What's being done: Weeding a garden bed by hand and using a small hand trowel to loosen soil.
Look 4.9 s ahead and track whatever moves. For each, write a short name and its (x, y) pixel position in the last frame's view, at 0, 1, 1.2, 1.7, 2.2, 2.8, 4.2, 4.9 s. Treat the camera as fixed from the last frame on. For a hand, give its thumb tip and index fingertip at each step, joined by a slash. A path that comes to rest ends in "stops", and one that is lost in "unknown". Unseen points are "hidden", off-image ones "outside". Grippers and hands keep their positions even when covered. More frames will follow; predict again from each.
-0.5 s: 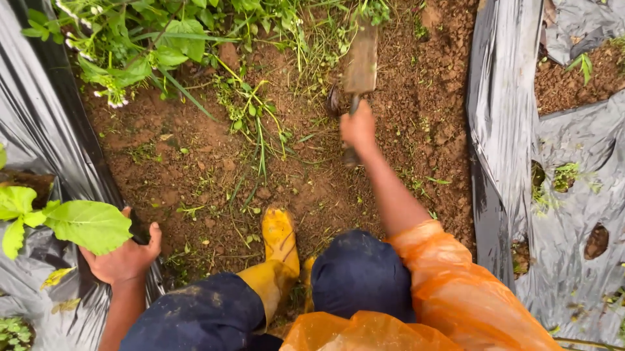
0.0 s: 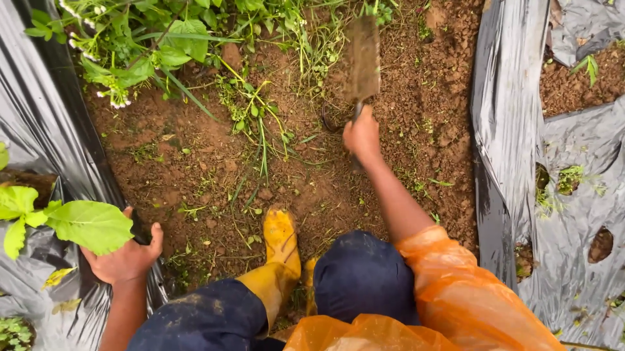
flat-bladed hand trowel with dark handle: (361, 88) (357, 92) (369, 97) (363, 96) (310, 120) (357, 110) (351, 116) (356, 114)
right hand: (354, 129)/(354, 120) (350, 132)/(350, 124) (365, 136)/(362, 128) (360, 135)/(357, 128) (329, 159)/(324, 148) (355, 152)/(353, 144) (347, 155)/(347, 149) (349, 151)/(351, 144)

